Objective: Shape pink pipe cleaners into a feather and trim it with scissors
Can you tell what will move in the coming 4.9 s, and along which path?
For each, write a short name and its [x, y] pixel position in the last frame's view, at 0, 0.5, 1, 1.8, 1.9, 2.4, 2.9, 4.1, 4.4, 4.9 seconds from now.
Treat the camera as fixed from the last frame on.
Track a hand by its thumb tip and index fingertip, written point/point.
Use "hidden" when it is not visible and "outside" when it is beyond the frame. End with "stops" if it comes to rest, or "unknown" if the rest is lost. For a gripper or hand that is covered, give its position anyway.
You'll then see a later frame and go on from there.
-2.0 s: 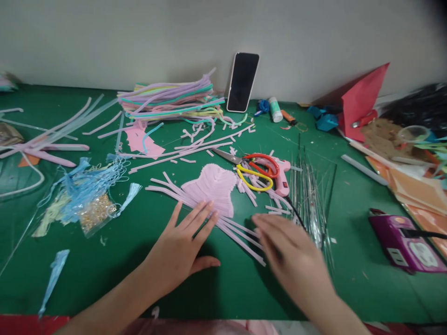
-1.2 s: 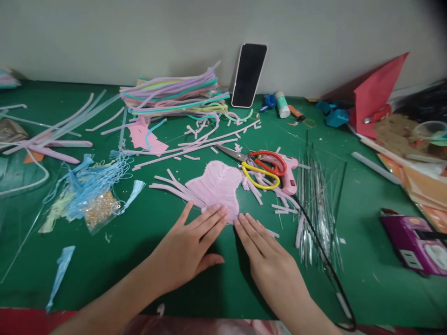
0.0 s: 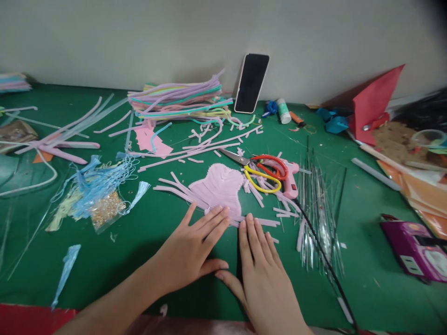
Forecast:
left hand: [229, 267]/[232, 222] [229, 265]/[233, 222] [190, 239]/[196, 201] [183, 233]/[192, 184] [183, 235]/[192, 186] [182, 241]/[194, 191] [182, 243]/[191, 202] [184, 258]/[205, 209] [185, 255]/[203, 201] [204, 220]/[209, 204]
right hand: [216, 269]/[240, 222] [211, 278]/[228, 227] [209, 274]/[228, 225] [209, 273]/[229, 222] [210, 273]/[229, 222] [209, 272]/[224, 223] [200, 274]/[218, 225] [199, 271]/[219, 223] [202, 270]/[221, 222] [253, 214]/[254, 204]

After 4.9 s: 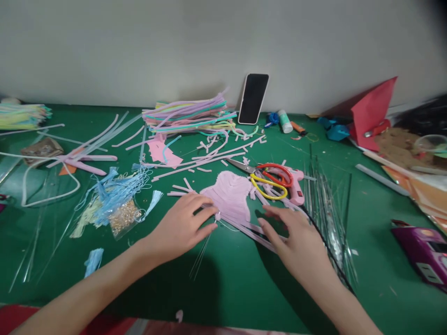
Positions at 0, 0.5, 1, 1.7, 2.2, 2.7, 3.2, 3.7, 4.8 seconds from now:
pink pipe cleaner feather: [227, 200] [227, 191] [217, 151] [249, 187] [249, 188] [249, 188] [248, 189] [245, 188] [225, 194]
left hand: [216, 226]/[219, 211] [226, 222]/[222, 197] [199, 155]/[205, 162] [240, 205]/[239, 204] [238, 210]/[235, 207] [240, 208]/[236, 208] [235, 206]/[232, 210] [236, 208]/[233, 210] [210, 219]/[213, 211]
right hand: [263, 220]/[262, 210] [262, 191]/[247, 188] [269, 171]/[262, 183] [248, 193]/[247, 183] [247, 195]/[245, 189] [249, 193]/[245, 186] [251, 191]/[245, 184] [237, 207]/[239, 191] [267, 206]/[259, 195]

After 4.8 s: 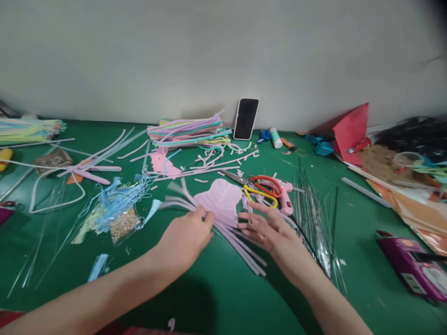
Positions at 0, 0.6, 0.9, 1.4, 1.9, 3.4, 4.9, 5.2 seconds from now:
left hand: [205, 226]/[209, 220] [187, 203]/[182, 197] [189, 206]/[181, 212] [195, 192]/[190, 195] [204, 193]/[207, 198] [225, 204]/[226, 199] [174, 207]/[175, 214] [172, 189]/[175, 177]
right hand: [256, 214]/[251, 205] [266, 235]/[267, 241] [265, 232]/[267, 238] [260, 225]/[263, 225] [240, 214]/[240, 213] [217, 208]/[217, 210] [261, 225]/[263, 233] [262, 223]/[262, 220]

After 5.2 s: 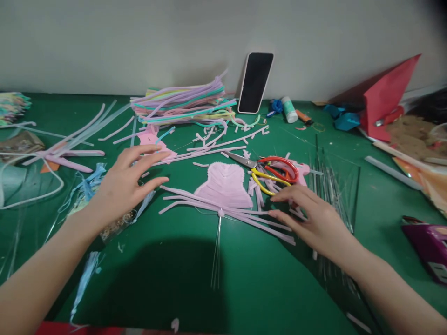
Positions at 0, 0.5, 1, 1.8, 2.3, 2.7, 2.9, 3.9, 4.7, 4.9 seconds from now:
left hand: [163, 177]/[167, 162] [168, 196]/[165, 197] [170, 181]/[161, 165] [233, 203]/[244, 179] [220, 189]/[207, 196] [172, 196]/[162, 197] [163, 196]/[162, 199] [162, 201]/[156, 198] [171, 194]/[172, 191] [170, 200]/[170, 202]
right hand: [275, 214]/[274, 210] [282, 230]/[281, 233] [281, 223]/[272, 219] [229, 205]/[225, 207] [229, 196]/[231, 206] [266, 211]/[266, 214] [270, 216]/[269, 218] [271, 226]/[270, 223] [260, 233]/[256, 229] [266, 227]/[262, 232]

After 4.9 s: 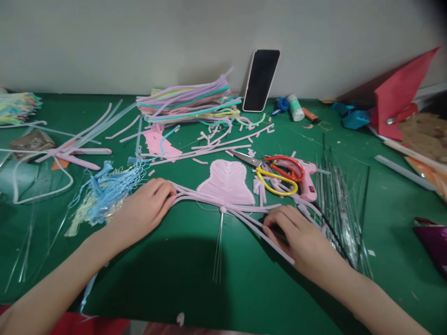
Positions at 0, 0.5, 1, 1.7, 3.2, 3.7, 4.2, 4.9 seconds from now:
pink pipe cleaner feather: [226, 190] [222, 193] [222, 192] [225, 191] [217, 197] [215, 195] [214, 194] [218, 194]
left hand: [175, 197]/[175, 199] [180, 210]/[180, 212] [198, 219]/[210, 224] [232, 192]/[234, 198] [164, 201]/[164, 209] [169, 208]/[173, 200] [228, 273]/[228, 242] [167, 210]/[164, 209]
right hand: [271, 225]/[267, 230] [266, 232]/[258, 235] [248, 222]/[235, 225] [216, 210]/[222, 204] [277, 220]/[275, 231] [264, 218]/[258, 209] [222, 210]/[211, 212] [277, 229]/[279, 231]

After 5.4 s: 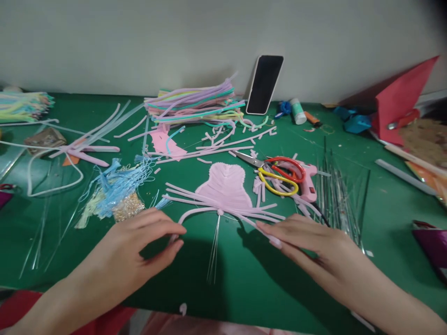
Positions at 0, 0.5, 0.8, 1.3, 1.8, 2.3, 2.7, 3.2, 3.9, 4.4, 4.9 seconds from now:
pink pipe cleaner feather: [223, 193] [224, 191] [226, 184] [225, 188] [222, 194] [221, 196] [220, 199] [219, 197] [217, 194] stops
left hand: [177, 243]/[186, 234] [218, 212]/[227, 217] [229, 206]/[236, 208] [232, 202]/[217, 199] [177, 215]/[172, 215] [167, 207]/[167, 209] [162, 209]/[165, 215] [196, 236]/[206, 228] [224, 266]/[227, 240] stops
right hand: [280, 240]/[254, 229] [234, 208]/[226, 204] [231, 207]/[220, 208] [224, 211]/[216, 214] [266, 216]/[257, 215] [280, 223]/[273, 228] [286, 221]/[274, 230] [251, 220]/[246, 221] [222, 212]/[218, 216] [223, 210]/[219, 212] [221, 210]/[218, 211]

